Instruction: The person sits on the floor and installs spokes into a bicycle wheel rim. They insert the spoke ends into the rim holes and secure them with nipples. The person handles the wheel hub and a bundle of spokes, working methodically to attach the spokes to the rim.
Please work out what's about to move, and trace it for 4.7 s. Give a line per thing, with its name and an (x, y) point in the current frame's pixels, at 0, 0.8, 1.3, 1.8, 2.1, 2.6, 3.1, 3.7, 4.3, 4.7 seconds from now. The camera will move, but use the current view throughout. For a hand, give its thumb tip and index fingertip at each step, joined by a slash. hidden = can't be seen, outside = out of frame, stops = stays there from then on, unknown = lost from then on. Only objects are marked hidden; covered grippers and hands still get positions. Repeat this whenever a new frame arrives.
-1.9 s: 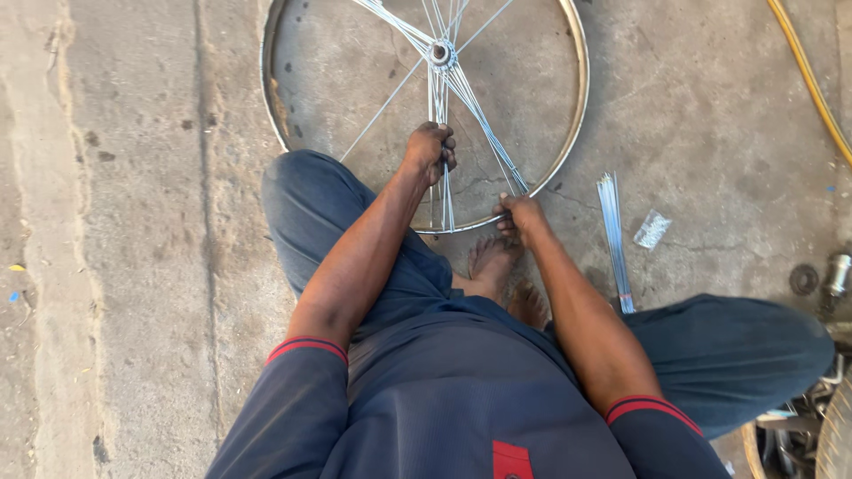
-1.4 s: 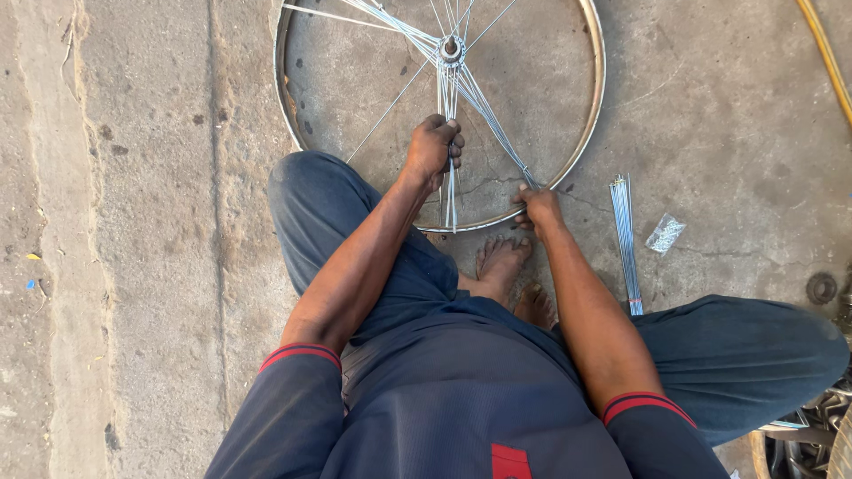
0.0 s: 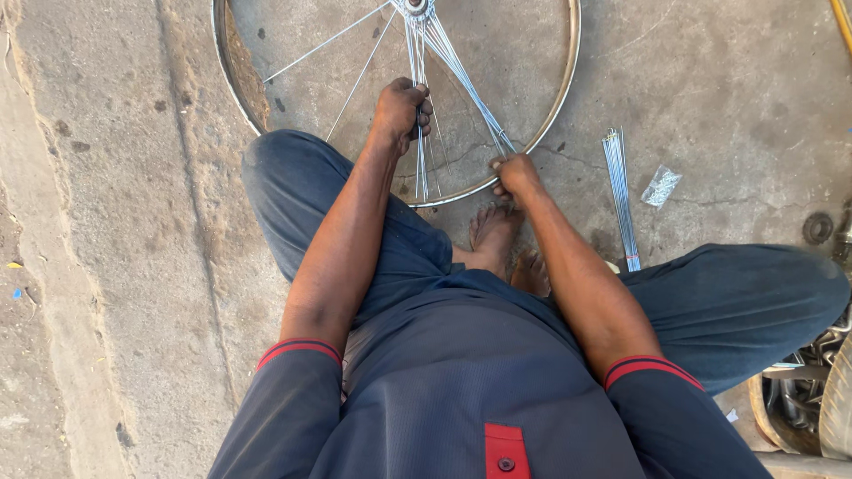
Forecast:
wheel hub with threaded spokes: (417, 5) (423, 35) outside (400, 18) (402, 25) (387, 43) (379, 36) (385, 38) stops
left hand: (423, 87)/(427, 92) (415, 81)/(420, 86) (425, 85)/(424, 93) (421, 110)/(419, 117) (419, 118)/(420, 123) (412, 136)/(415, 140) (388, 111)/(393, 108) (389, 107)/(394, 108) (406, 112)/(408, 110) (408, 104)/(412, 109)
right hand: (496, 162)/(491, 166) (524, 139)/(523, 140) (504, 152)/(500, 161) (497, 157)/(502, 165) (477, 181)/(484, 194) (443, 174)/(441, 182) (450, 162)/(443, 171) (451, 164)/(445, 174) (435, 164)/(431, 171) (420, 171)/(412, 170)

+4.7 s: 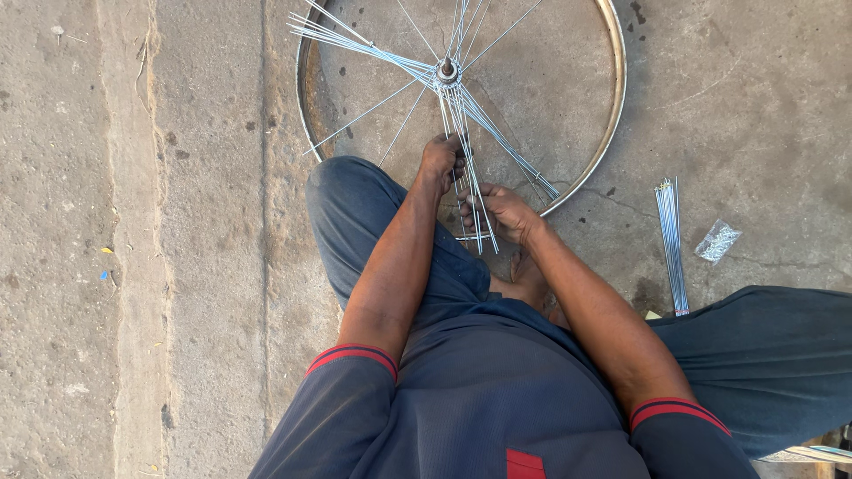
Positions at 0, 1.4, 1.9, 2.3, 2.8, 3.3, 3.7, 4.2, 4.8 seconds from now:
wheel hub with threaded spokes: (447, 72) (471, 113) (469, 114) (452, 71) (459, 64) (464, 64) (469, 68) (478, 113) (487, 142)
left hand: (461, 133)/(466, 138) (474, 162)/(480, 161) (476, 166)/(482, 171) (478, 169)/(479, 172) (473, 171)/(469, 172) (291, 222)/(288, 222) (355, 303)/(329, 284) (352, 294)/(325, 283) (302, 210)/(293, 200)
right hand: (468, 197)/(460, 195) (533, 160)/(507, 182) (507, 193)/(513, 188) (476, 201)/(486, 187) (453, 211)/(455, 211) (457, 212)/(459, 213) (454, 214)/(457, 217) (460, 201)/(462, 200) (470, 197)/(475, 196)

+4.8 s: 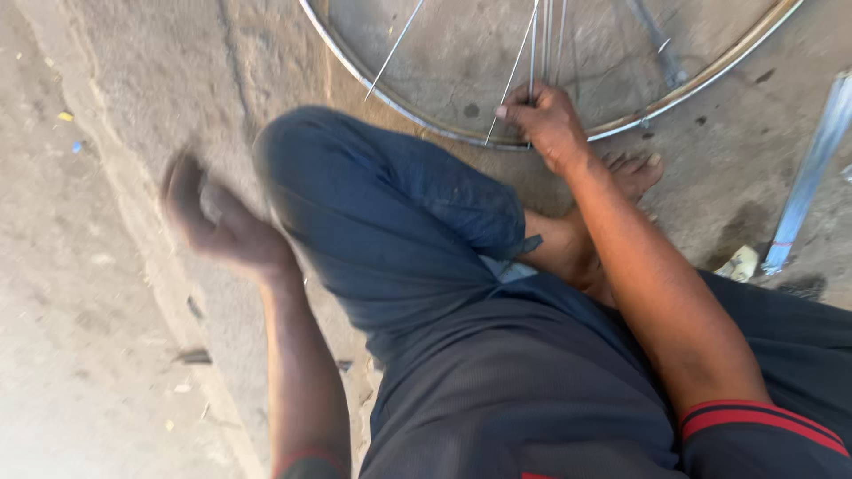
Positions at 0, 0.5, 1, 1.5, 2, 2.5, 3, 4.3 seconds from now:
metal bicycle wheel rim: (552, 27) (552, 27) (552, 27) (552, 27) outside (549, 12) (546, 9) (505, 77)
wheel hub with threaded spokes: (546, 7) (529, 29) (533, 33) outside outside outside outside (536, 64)
left hand: (217, 182)/(199, 162) (488, 103)/(477, 101) (498, 129)/(474, 145) (482, 116)/(482, 112) (491, 149)/(475, 145) (488, 151)/(489, 159) (522, 146)/(514, 155) (513, 180)/(532, 172)
right hand: (499, 112)/(508, 109) (511, 117)/(515, 121) (515, 141)/(528, 153) (495, 159)/(509, 152) (528, 152)/(541, 153) (531, 160)/(540, 155) (563, 148)/(574, 145) (618, 124)/(624, 132)

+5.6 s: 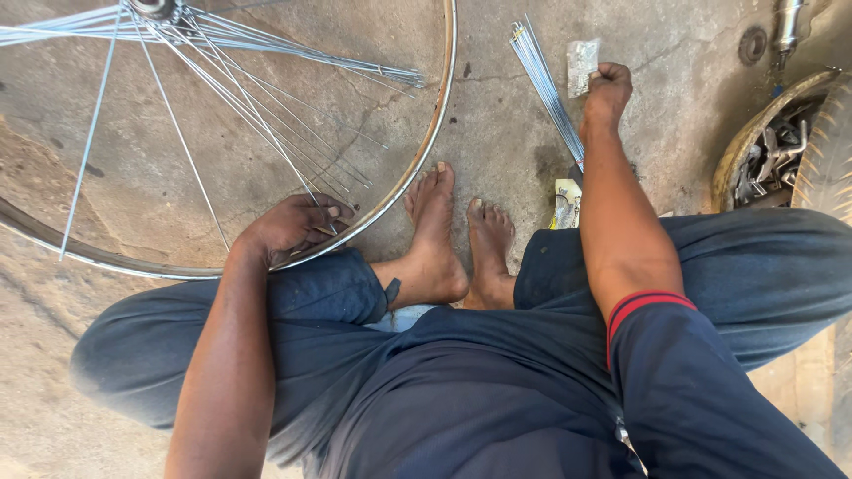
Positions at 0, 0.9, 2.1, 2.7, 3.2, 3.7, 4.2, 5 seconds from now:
metal bicycle wheel rim: (186, 40) (174, 40) (204, 34) stops
wheel hub with threaded spokes: (156, 7) (160, 9) (172, 1) stops
small clear bag of spoke nipples: (582, 67) (498, 117) (495, 130) (496, 129) (332, 175) (343, 185) (336, 174) (332, 198)
left hand: (335, 218)/(348, 216) (336, 213)/(348, 213) (334, 189)/(323, 201) (323, 162)/(305, 170) (314, 142)/(324, 140) (321, 146)/(333, 141) (314, 138)/(322, 131) (338, 164)/(332, 170)
right hand: (589, 76)/(595, 65) (513, 117)/(518, 117) (500, 120)/(515, 87) (506, 127)/(507, 105) (364, 156)/(363, 145) (365, 140)/(364, 134) (367, 141)/(362, 139) (348, 162)/(350, 157)

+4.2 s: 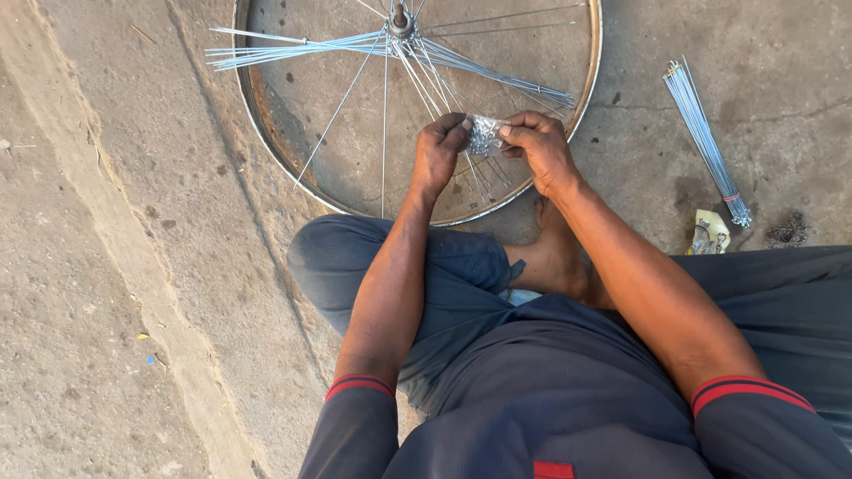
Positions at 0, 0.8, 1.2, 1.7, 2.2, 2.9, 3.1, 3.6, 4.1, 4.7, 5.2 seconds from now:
small clear bag of spoke nipples: (483, 134) (474, 149) (478, 136) (486, 136) (510, 161) (604, 114) (613, 119) (617, 140) (617, 155) (611, 157) (620, 165)
left hand: (468, 121)/(473, 120) (481, 144)/(473, 150) (486, 139)/(487, 134) (490, 142)/(490, 132) (515, 147)/(514, 152) (581, 123)/(577, 114) (538, 143)/(540, 131) (450, 144)/(447, 139) (451, 144)/(449, 141) (452, 143)/(449, 139) (459, 144)/(459, 135)
right hand: (506, 129)/(503, 128) (489, 140)/(491, 137) (498, 131)/(503, 126) (503, 129)/(508, 128) (645, 147)/(652, 138) (599, 136)/(603, 123) (615, 133)/(618, 130) (621, 138)/(650, 123) (630, 148)/(621, 146) (614, 153)/(619, 140) (628, 145)/(631, 151)

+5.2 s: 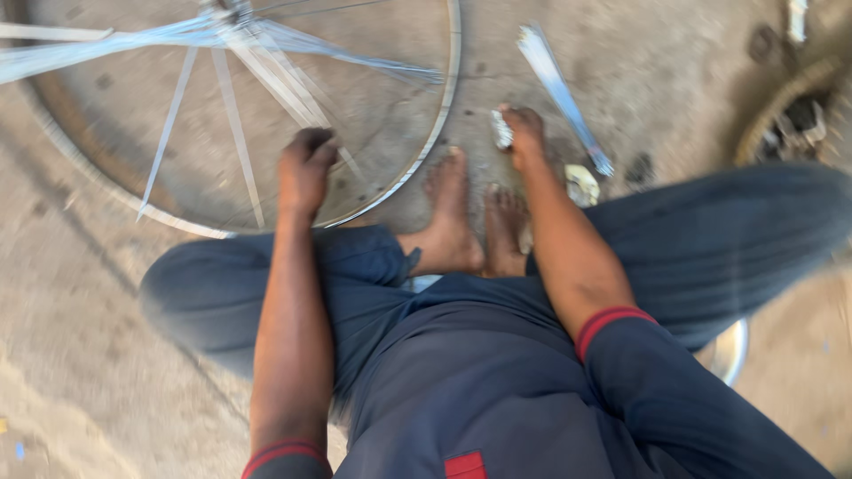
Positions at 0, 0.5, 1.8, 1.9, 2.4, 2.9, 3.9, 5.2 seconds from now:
small clear bag of spoke nipples: (501, 129) (492, 124) (493, 133) (493, 135) (489, 134) (490, 132) (480, 141) (487, 143)
right hand: (503, 108)/(508, 113) (496, 113)/(505, 99) (489, 125)/(492, 115) (489, 127)/(494, 116) (488, 120)/(492, 109) (490, 123)/(496, 110) (491, 115)/(483, 109) (486, 125)/(491, 112)

